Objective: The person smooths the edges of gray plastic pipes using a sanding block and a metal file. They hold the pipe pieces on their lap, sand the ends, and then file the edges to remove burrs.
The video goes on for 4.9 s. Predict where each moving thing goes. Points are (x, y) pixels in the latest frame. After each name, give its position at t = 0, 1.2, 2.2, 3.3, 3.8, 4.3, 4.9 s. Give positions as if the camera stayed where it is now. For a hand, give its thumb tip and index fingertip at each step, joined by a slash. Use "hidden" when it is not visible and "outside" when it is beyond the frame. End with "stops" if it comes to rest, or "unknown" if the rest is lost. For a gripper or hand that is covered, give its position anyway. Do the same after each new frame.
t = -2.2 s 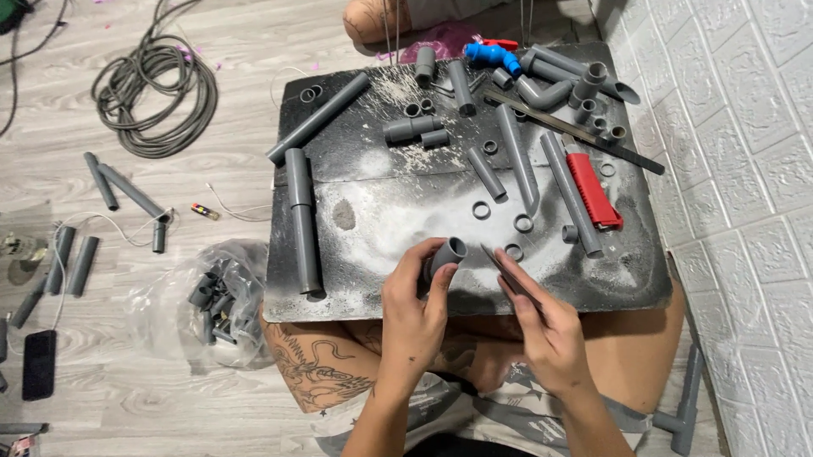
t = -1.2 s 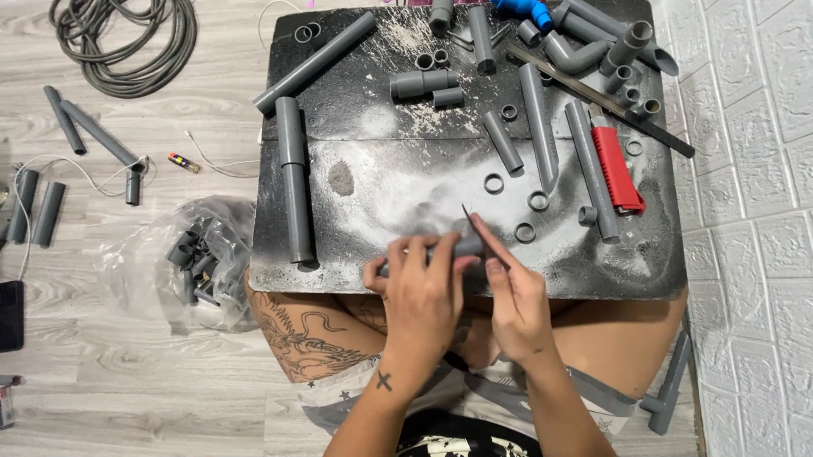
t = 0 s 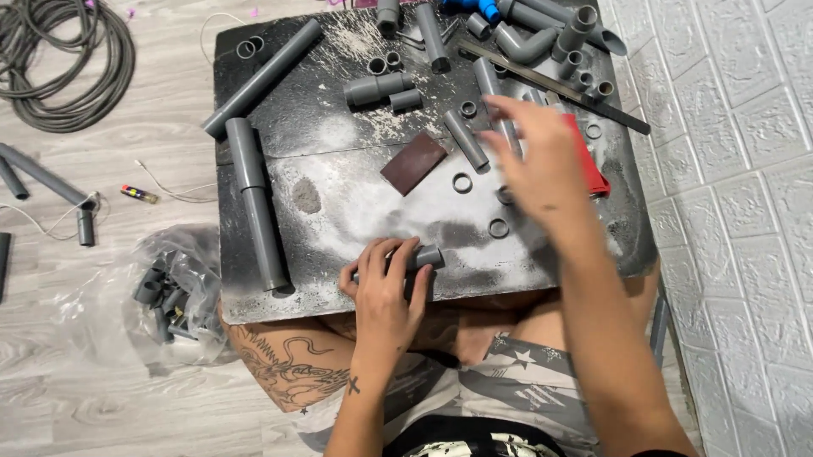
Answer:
short gray pipe: (399, 263) (423, 255) (430, 249) (463, 293) (473, 339) stops
long dark metal saw blade: (554, 86) (554, 86) (620, 84) (545, 139) (609, 336) (650, 319) (606, 255)
red utility knife: (587, 163) (576, 143) stops
gray plastic ring: (498, 228) (498, 228) (498, 228) (514, 259) (504, 293) (503, 297) (495, 293)
left hand: (430, 264)/(417, 243) (445, 259)/(441, 239) (445, 253)/(445, 234) (475, 291)/(468, 244) (495, 331)/(488, 289) (498, 336)/(490, 297) (493, 330)/(481, 291)
right hand: (479, 133)/(483, 99) (580, 156)/(581, 137) (632, 168)/(636, 156) (518, 266)/(516, 261) (517, 300)/(505, 299) (519, 305)/(504, 304) (511, 296)/(500, 302)

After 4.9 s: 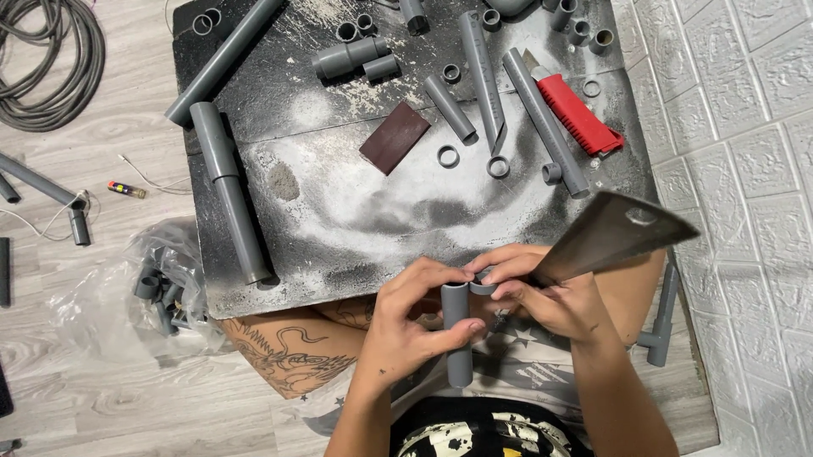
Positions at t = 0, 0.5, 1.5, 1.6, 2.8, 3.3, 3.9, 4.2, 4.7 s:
short gray pipe: (457, 333) (456, 335) (452, 349) (451, 349) (504, 240) (621, 241) (598, 243) (540, 248) (477, 238)
long dark metal saw blade: (600, 239) (610, 241) (637, 329) (636, 347) (492, 184) (677, 157) (644, 158) (571, 223) (454, 176)
long thin gray pipe: (546, 123) (546, 123) (546, 123) (546, 123) (546, 123) (548, 121) (536, 119) (433, 198) (412, 219)
gray plastic ring: (483, 282) (482, 284) (475, 302) (474, 303) (442, 210) (457, 197) (475, 180) (483, 173) (483, 173)
left hand: (481, 321)/(468, 280) (480, 328)/(465, 285) (480, 343)/(466, 301) (481, 346)/(465, 302) (474, 234)/(446, 215) (557, 146)/(542, 128) (539, 132)/(523, 116) (439, 226)/(424, 214) (411, 252)/(412, 223)
right hand: (501, 284)/(491, 290) (500, 289)/(488, 292) (492, 303)/(479, 300) (491, 305)/(478, 302) (523, 248)/(561, 260) (621, 257)/(684, 279) (602, 261)/(662, 279) (553, 270)/(560, 245) (498, 252)/(538, 246)

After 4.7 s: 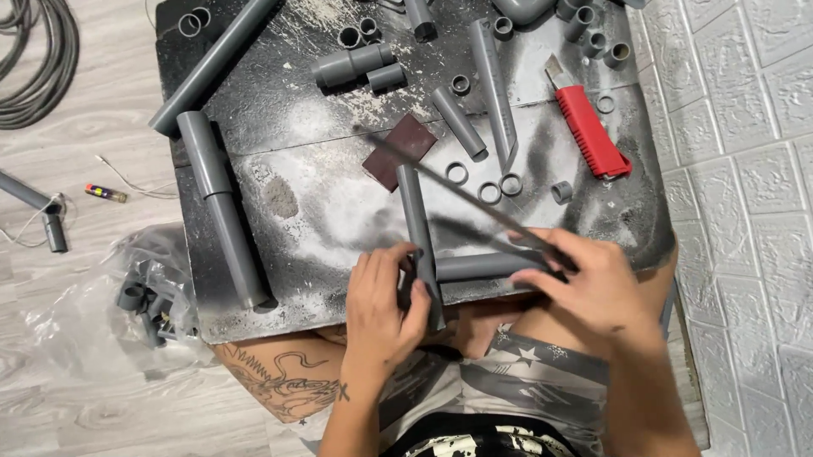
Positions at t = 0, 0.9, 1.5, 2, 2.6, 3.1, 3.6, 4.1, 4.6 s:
short gray pipe: (489, 267) (492, 257) (487, 267) (594, 175) (564, 184) (572, 186) (579, 187) stops
long dark metal saw blade: (464, 199) (416, 135) (441, 224) (578, 86) (666, 70) (809, 106) outside (711, 121) (403, 214)
long thin gray pipe: (420, 246) (422, 231) (419, 235) (452, 250) (452, 250) (452, 250) (452, 250) (456, 247) (444, 240)
gray pipe with sleeve and side socket: (225, 209) (225, 209) (225, 209) (225, 209) (230, 241) (475, 266) (584, 314) (595, 303) (566, 277)
left hand: (419, 280)/(419, 248) (447, 277)/(437, 250) (443, 276)/(433, 255) (297, 300)/(295, 270) (244, 297)/(212, 287) (417, 354)/(398, 317) (463, 340)/(467, 313) (487, 329)/(471, 270) (469, 318)/(441, 270)
right hand: (508, 277)/(550, 272) (483, 205)/(495, 190) (500, 283)/(496, 252) (594, 185)/(638, 203) (585, 197)/(592, 194) (586, 243)/(614, 262) (664, 339)/(688, 294) (572, 330)/(665, 329) (480, 303)/(513, 285)

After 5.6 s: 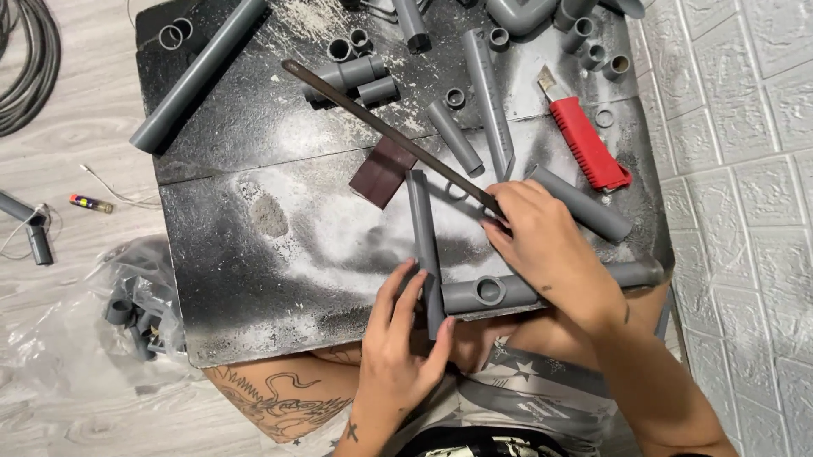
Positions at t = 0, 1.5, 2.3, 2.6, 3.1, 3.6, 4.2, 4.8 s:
long dark metal saw blade: (396, 140) (363, 181) (590, 202) (577, 263) (490, 244) (762, 188) (644, 172) (702, 89)
long thin gray pipe: (427, 254) (424, 241) (425, 245) (426, 249) (427, 255) (428, 256) (396, 266) (392, 241)
gray pipe with sleeve and side socket: (553, 286) (553, 286) (543, 286) (545, 288) (545, 292) (625, 272) (566, 280) (662, 181)
left hand: (448, 316)/(424, 275) (459, 301)/(442, 259) (462, 306)/(445, 263) (463, 307)/(444, 265) (465, 315)/(444, 270) (167, 312)/(231, 333) (350, 306)/(351, 289) (442, 294)/(453, 274)
right hand: (485, 223)/(486, 200) (447, 270)/(445, 260) (558, 305)/(627, 308) (540, 310)/(571, 296) (539, 302)/(547, 283) (633, 290)/(713, 328) (573, 300)/(637, 332) (653, 210)/(710, 250)

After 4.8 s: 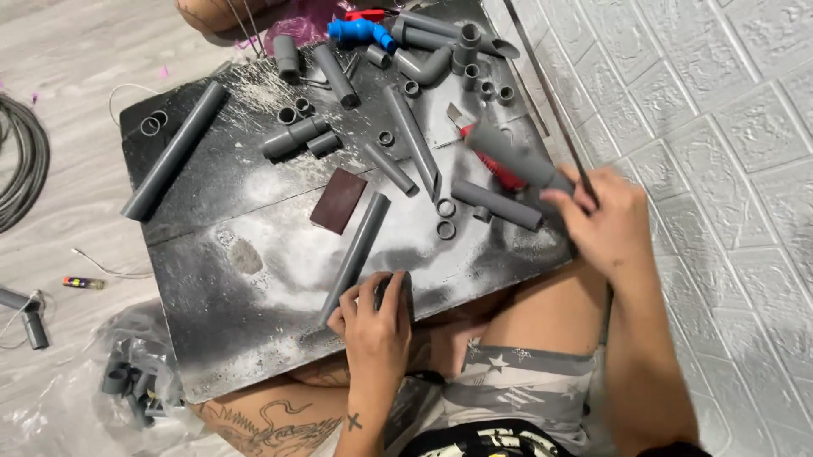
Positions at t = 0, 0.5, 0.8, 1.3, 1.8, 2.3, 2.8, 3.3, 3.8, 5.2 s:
long dark metal saw blade: (550, 102) (185, 211) (167, 257) (457, 209) (488, 202) (493, 186) (479, 189) (476, 186) (472, 192) (474, 184)
gray pipe with sleeve and side socket: (540, 171) (298, 194) (261, 229) (248, 226) (252, 221) (225, 197) outside (66, 242) (185, 138) (225, 173)
gray plastic ring: hidden hidden hidden (418, 294) (440, 291) (446, 284) (441, 282) (438, 280) (440, 283) (425, 281)
left hand: (398, 294)/(402, 275) (408, 303)/(408, 286) (392, 305)/(396, 287) (427, 304)/(409, 280) (285, 223)/(264, 197) (245, 206)/(238, 178) outside (64, 248)/(52, 225) (194, 148)/(180, 107) (356, 309)/(348, 286)
right hand: (546, 196)/(590, 217) (304, 209)/(305, 204) (280, 218)/(261, 218) (429, 310)/(478, 308) (443, 302)/(492, 310) (447, 294)/(495, 302) (445, 292)/(490, 294) (444, 291)/(489, 293) (445, 293)/(486, 295) (432, 291)/(477, 303)

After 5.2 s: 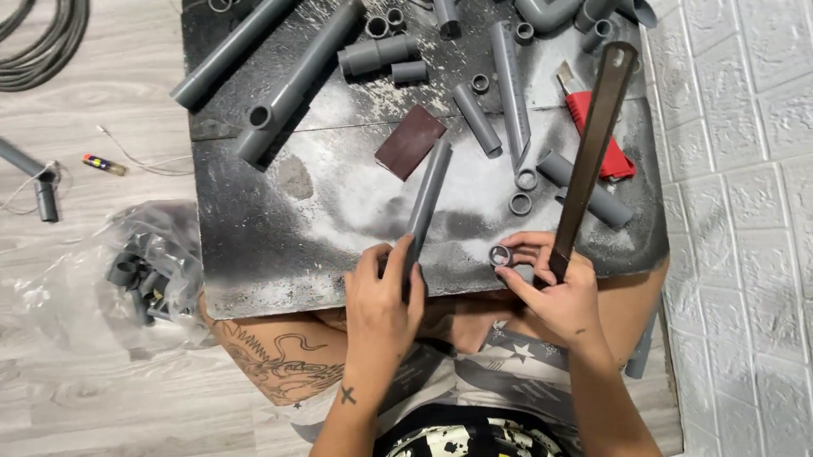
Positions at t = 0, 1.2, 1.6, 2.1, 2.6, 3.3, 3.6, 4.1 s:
short gray pipe: (584, 190) (584, 190) (584, 190) (594, 190) (594, 171) (490, 254) (481, 253) (476, 247)
long dark metal saw blade: (589, 163) (716, 187) (704, 188) (736, 190) (734, 208) (622, 162) (441, 156) (409, 170)
long thin gray pipe: (424, 213) (470, 216) (470, 216) (470, 216) (470, 216) (447, 214) (436, 215) (434, 207)
gray plastic ring: (500, 256) (575, 260) (571, 254) (576, 255) (579, 257) (534, 255) hidden hidden
gray plastic ring: (520, 203) hidden (544, 200) (532, 201) (522, 202) stops
left hand: (412, 268)/(411, 241) (519, 183)/(526, 181) (546, 210)/(560, 190) (576, 167)/(584, 170) (551, 177)/(570, 159) (463, 267)/(443, 227) (446, 274)/(427, 237) (444, 261)/(428, 235)
right hand: (501, 269)/(551, 294) (570, 269)/(618, 303) (565, 264)/(612, 299) (571, 265)/(614, 302) (573, 270)/(615, 304) (531, 268)/(584, 296) (481, 243)/(486, 236) (463, 236)/(469, 237)

